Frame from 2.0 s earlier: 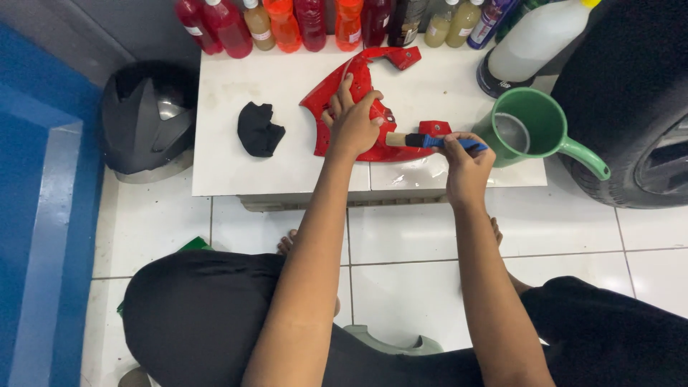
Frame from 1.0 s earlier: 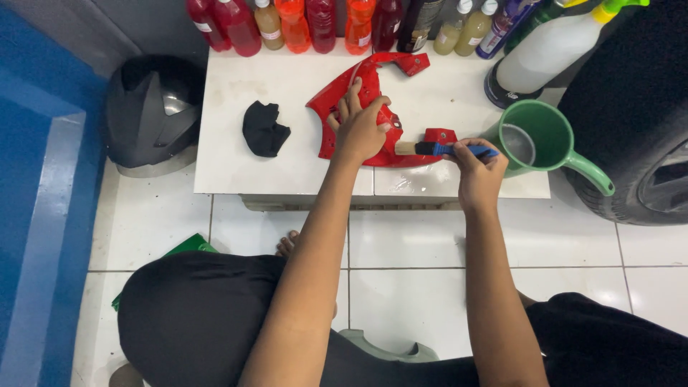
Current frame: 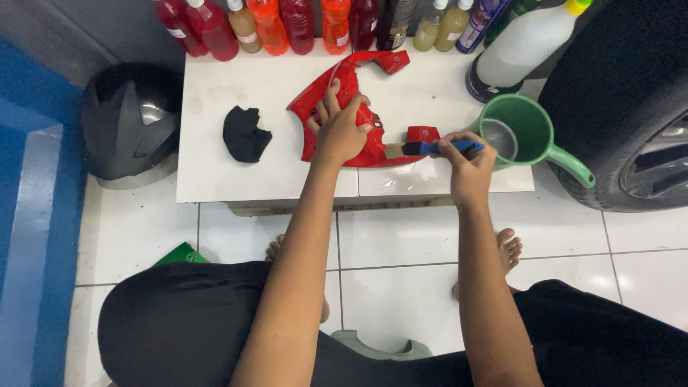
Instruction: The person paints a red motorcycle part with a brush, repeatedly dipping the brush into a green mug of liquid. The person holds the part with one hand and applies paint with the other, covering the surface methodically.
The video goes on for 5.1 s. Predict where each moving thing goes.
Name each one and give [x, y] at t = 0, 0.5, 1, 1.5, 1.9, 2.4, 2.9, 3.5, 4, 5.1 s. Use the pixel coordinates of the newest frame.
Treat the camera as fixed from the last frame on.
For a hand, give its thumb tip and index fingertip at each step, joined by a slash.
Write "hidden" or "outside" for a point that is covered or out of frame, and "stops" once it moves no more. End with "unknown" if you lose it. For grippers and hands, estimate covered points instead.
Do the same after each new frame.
blue-handled paintbrush: [432, 148] [447, 154] [442, 156] [446, 152] [444, 157] [439, 154] [447, 154] [452, 147] [447, 145] [457, 142]
right hand: [437, 141]/[441, 140] [447, 147]/[448, 146] [447, 150]/[449, 150] [454, 149]/[455, 149] [450, 151]/[452, 152] [437, 151]/[438, 151] [447, 151]/[447, 151] [450, 147]/[450, 148] [453, 141]/[454, 141] [461, 137]/[463, 139]

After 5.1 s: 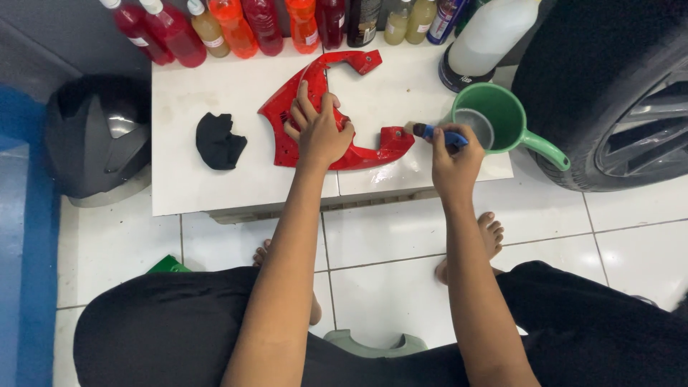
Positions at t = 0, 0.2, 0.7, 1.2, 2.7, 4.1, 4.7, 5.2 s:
blue-handled paintbrush: [434, 134] [430, 140] [409, 143] [420, 143] [426, 140] [406, 148] [414, 149] [420, 148]
right hand: [438, 129]/[440, 131] [435, 135]/[436, 137] [409, 141]/[411, 141] [422, 138]/[425, 138] [427, 137]/[429, 136] [410, 141]/[412, 141] [414, 141]/[417, 141] [425, 140]/[427, 139]

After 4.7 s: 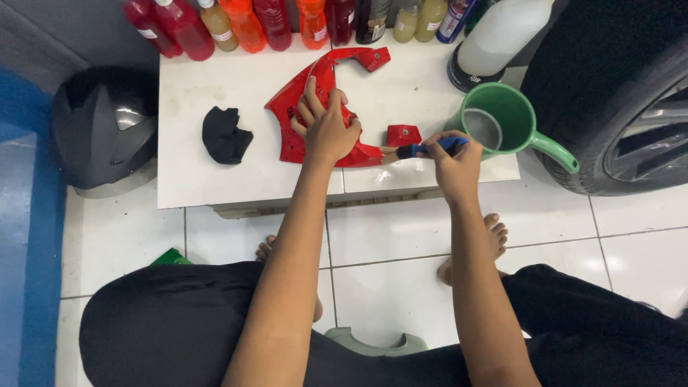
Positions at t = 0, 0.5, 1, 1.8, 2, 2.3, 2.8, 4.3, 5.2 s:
blue-handled paintbrush: [425, 149] [431, 148] [443, 143] [436, 138] [445, 138] [514, 115] [496, 133] [497, 133] [516, 123]
red motorcycle fairing: [313, 112] [312, 112] [312, 112] [312, 112] [311, 114] [310, 116] [304, 122] stops
left hand: [353, 121]/[345, 106] [352, 121]/[344, 106] [352, 122]/[344, 106] [353, 122]/[344, 107] [350, 123]/[342, 108] [355, 128]/[343, 99] [450, 149]/[435, 112] [462, 153]/[448, 121] [460, 156]/[451, 122]
right hand: [425, 141]/[428, 141] [436, 140]/[438, 140] [445, 139]/[445, 139] [440, 135]/[441, 135] [449, 134]/[450, 133] [523, 108]/[522, 114] [493, 130]/[497, 127] [504, 125]/[507, 128] [517, 122]/[518, 121]

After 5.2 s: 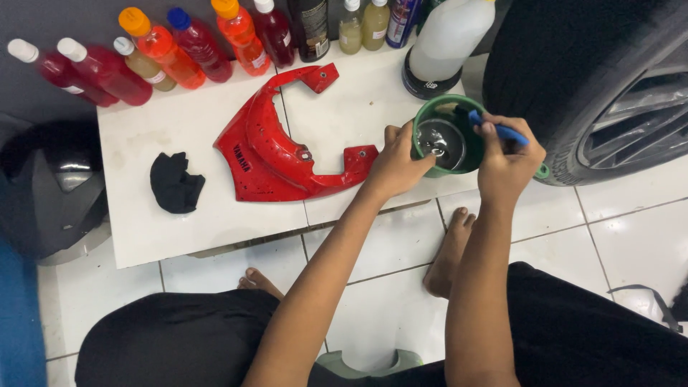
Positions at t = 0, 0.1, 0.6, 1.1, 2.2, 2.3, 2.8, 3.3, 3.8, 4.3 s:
blue-handled paintbrush: [483, 121] [490, 124] [463, 124] [386, 141] [383, 143] [388, 144] [385, 149] [397, 149] stops
left hand: [431, 161]/[418, 125] [432, 160]/[416, 123] [365, 144]/[357, 126] [313, 161]/[325, 142] [311, 159]/[325, 138] [311, 159]/[325, 136] stops
right hand: [483, 120]/[484, 119] [492, 117]/[493, 121] [484, 116]/[483, 121] [397, 131]/[394, 134] [391, 135]/[391, 138] [397, 134]/[398, 138] [387, 141]/[390, 143] [399, 142]/[402, 145] stops

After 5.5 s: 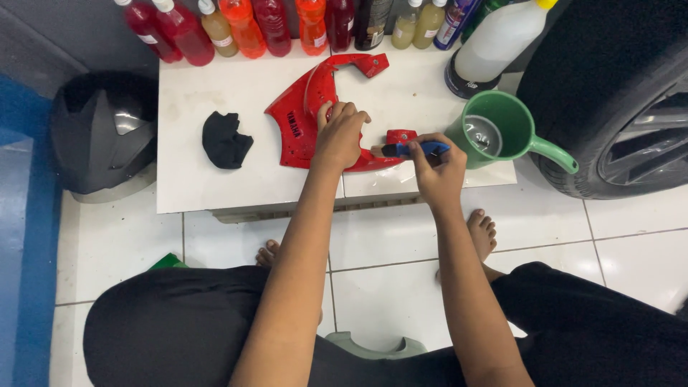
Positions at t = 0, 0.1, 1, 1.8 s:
blue-handled paintbrush: [410, 149] [418, 150] [428, 148] [432, 144]
right hand: [413, 142]/[414, 143] [422, 141]/[423, 143] [433, 138]/[433, 139] [435, 138]/[436, 137]

